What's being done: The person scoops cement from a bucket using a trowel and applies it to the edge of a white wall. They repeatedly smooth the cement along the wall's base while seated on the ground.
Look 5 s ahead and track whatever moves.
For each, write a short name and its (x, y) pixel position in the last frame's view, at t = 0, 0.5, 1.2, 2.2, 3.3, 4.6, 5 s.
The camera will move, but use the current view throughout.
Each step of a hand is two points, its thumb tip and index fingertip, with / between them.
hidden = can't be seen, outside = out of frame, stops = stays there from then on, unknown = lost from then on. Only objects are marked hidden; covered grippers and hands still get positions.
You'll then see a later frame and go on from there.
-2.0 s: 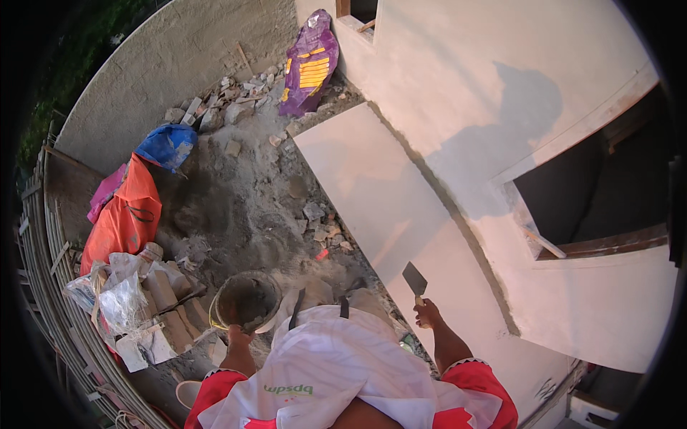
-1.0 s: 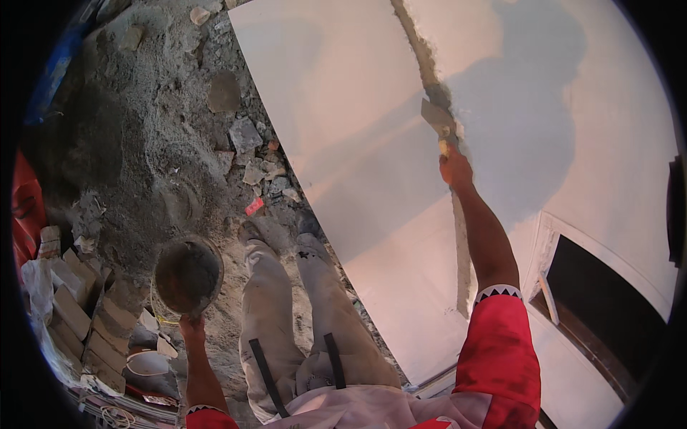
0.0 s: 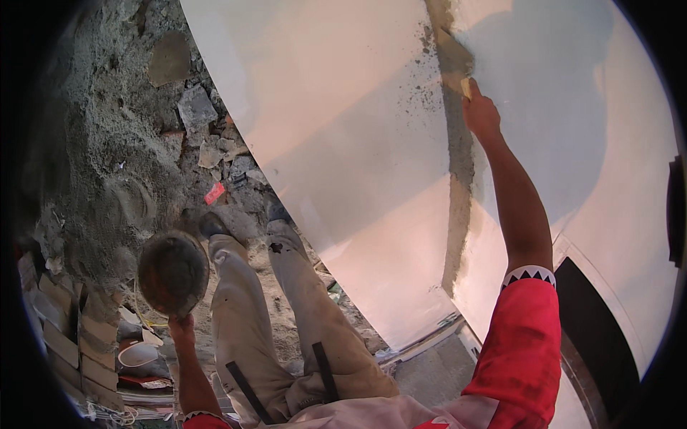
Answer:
metal trowel with wooden handle: (459, 64) (468, 122) (461, 77) (463, 104) (460, 208) (307, 365) (315, 364)
cement bucket with yellow handle: (173, 275) (170, 271) (167, 269) (172, 270) (166, 261) (117, 234) (162, 326)
left hand: (171, 311)/(173, 305) (166, 308)/(170, 302) (163, 305)/(167, 300) (168, 307)/(173, 302) (161, 295)/(166, 289) (79, 263)/(89, 250) (126, 361)/(121, 340)
right hand: (466, 106)/(472, 85) (467, 162)/(475, 141) (462, 121)/(470, 102) (468, 143)/(470, 120) (457, 234)/(462, 219) (290, 374)/(284, 375) (296, 372)/(291, 372)

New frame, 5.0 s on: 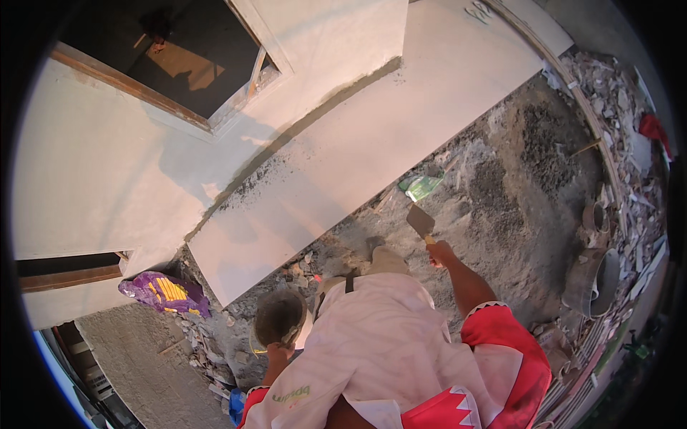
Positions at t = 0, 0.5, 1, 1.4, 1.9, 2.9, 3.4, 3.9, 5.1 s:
metal trowel with wooden handle: (424, 227) (456, 272) (474, 289) (492, 286) (510, 291) (500, 260) (518, 242) (493, 178) (526, 194)
cement bucket with yellow handle: (282, 320) (287, 272) (302, 257) (343, 232) (385, 185) (328, 255) (360, 227) (451, 218) (487, 210)
left hand: (287, 346)/(289, 343) (284, 301)/(288, 298) (299, 292)/(296, 286) (359, 249)/(356, 243) (376, 217)/(374, 214) (331, 276)/(327, 269) (360, 254)/(357, 246) (437, 227)/(427, 219) (437, 265)/(427, 268)
right hand: (427, 249)/(431, 253) (449, 289)/(448, 295) (463, 302)/(459, 309) (480, 297)/(475, 305) (494, 300)/(489, 305) (491, 274)/(488, 281) (501, 254)/(497, 257) (476, 204)/(473, 204) (509, 207)/(508, 209)

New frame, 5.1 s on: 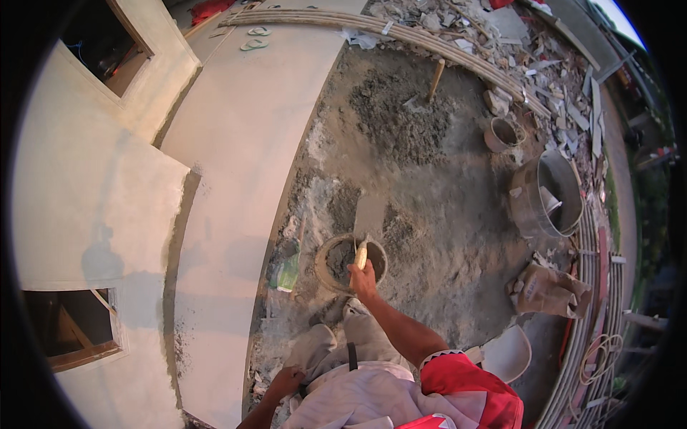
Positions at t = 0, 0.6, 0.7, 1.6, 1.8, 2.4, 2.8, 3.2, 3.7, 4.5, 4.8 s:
metal trowel with wooden handle: (367, 230) (338, 249) (333, 249) (343, 236) (376, 243) (421, 258) (305, 238) (300, 212) (282, 226) (284, 227) (284, 233)
cement bucket with yellow handle: (350, 263) (325, 280) (315, 281) (327, 254) (356, 242) (383, 252) (375, 254) stops
left hand: (304, 377)/(302, 380) (282, 324)/(282, 328) (281, 310)/(283, 315) (295, 260)/(301, 260) (318, 260)/(321, 260) (249, 254)/(238, 252) stops
right hand: (350, 267)/(355, 263) (324, 279)/(327, 274) (320, 279)/(323, 275) (332, 262)/(332, 257) (362, 260)/(363, 256) (399, 268)/(407, 263) (300, 257)/(303, 256) (287, 236)/(290, 234) (282, 241)/(287, 239) (284, 239)/(287, 240) (284, 248)/(286, 250)

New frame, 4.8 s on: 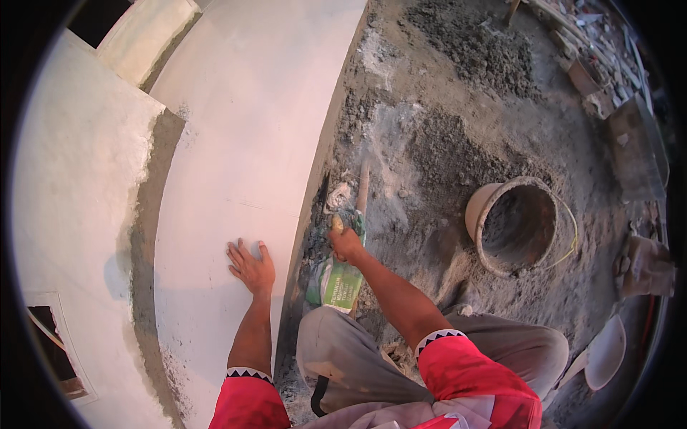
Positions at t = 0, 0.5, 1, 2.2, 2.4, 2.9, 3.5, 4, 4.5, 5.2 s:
metal trowel with wooden handle: (330, 202) (358, 227) (378, 219) (534, 220) (523, 216) (515, 222) (539, 226) (510, 259) (502, 261) (478, 234)
cement bucket with yellow handle: (513, 225) (513, 225) (513, 225) (513, 225) (513, 225) (513, 225) (518, 235) (518, 249) (516, 240) (521, 240)
left hand: (261, 245)/(238, 241) (265, 244)/(242, 240) (267, 241)/(245, 237) (265, 243)/(243, 239) (264, 242)/(242, 238) (381, 228)/(364, 208) (494, 247)/(479, 230) (497, 258)/(483, 242) (488, 241)/(478, 234) (457, 248)/(445, 241)
right hand: (330, 229)/(334, 233) (371, 267)/(379, 265) (397, 258)/(400, 261) (543, 230)/(545, 226) (530, 242)/(530, 238) (521, 247)/(522, 245) (536, 248)/(536, 246) (503, 282)/(503, 275) (500, 285)/(497, 280) (476, 276)/(465, 258)

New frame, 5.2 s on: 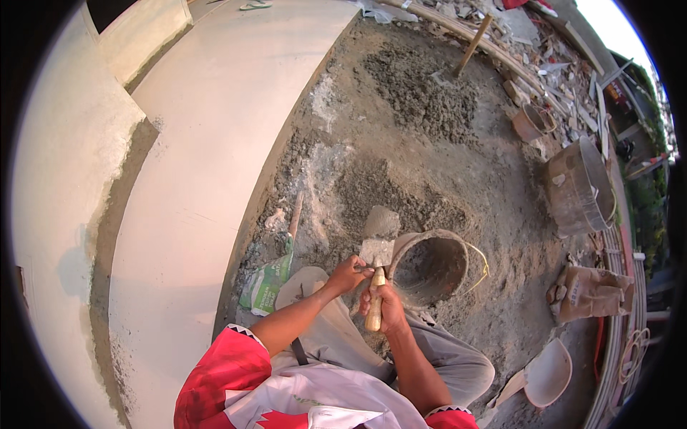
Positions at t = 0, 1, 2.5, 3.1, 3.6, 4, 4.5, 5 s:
metal trowel with wooden handle: (378, 255) (303, 215) (286, 175) (387, 184) (307, 197) (424, 206) (442, 259) (445, 268)
left hand: (368, 269)/(359, 264) (229, 221)/(217, 217) (231, 223)/(218, 218) (232, 223)/(218, 218) (231, 221)/(218, 217) (237, 216)/(219, 212) (399, 280)/(386, 264) (402, 279)/(390, 272)
right hand: (374, 289)/(366, 274) (293, 243)/(304, 232) (273, 186)/(278, 187) (360, 191)/(370, 189) (290, 222)/(302, 216) (428, 244)/(434, 232) (441, 277)/(445, 273) (444, 286)/(448, 280)

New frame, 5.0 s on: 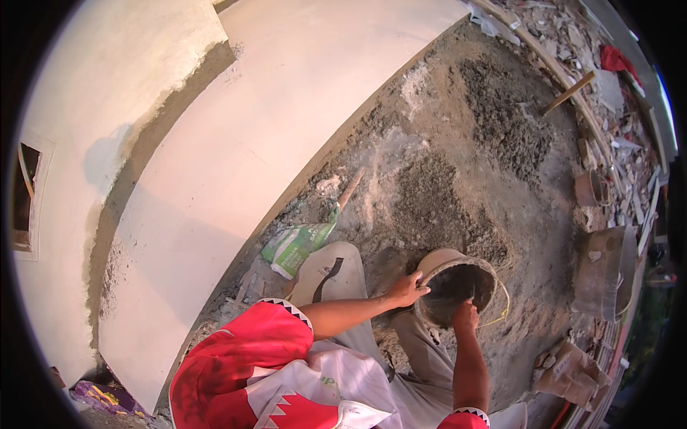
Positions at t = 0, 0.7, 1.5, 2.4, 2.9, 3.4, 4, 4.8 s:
metal trowel with wooden handle: (468, 294) (437, 294) (431, 278) (364, 194) (338, 172) (338, 208) (334, 212) (470, 309)
left hand: (429, 289)/(420, 278) (425, 291)/(416, 284) (267, 174)/(258, 169) (267, 178)/(253, 173) (266, 178)/(252, 173) (267, 178)/(252, 172) stops
right hand: (460, 310)/(466, 306) (434, 309)/(429, 307) (425, 300)/(423, 286) (343, 214)/(358, 208) (324, 192)/(334, 188) (342, 228)/(335, 222) (324, 230)/(337, 226) (470, 341)/(477, 332)

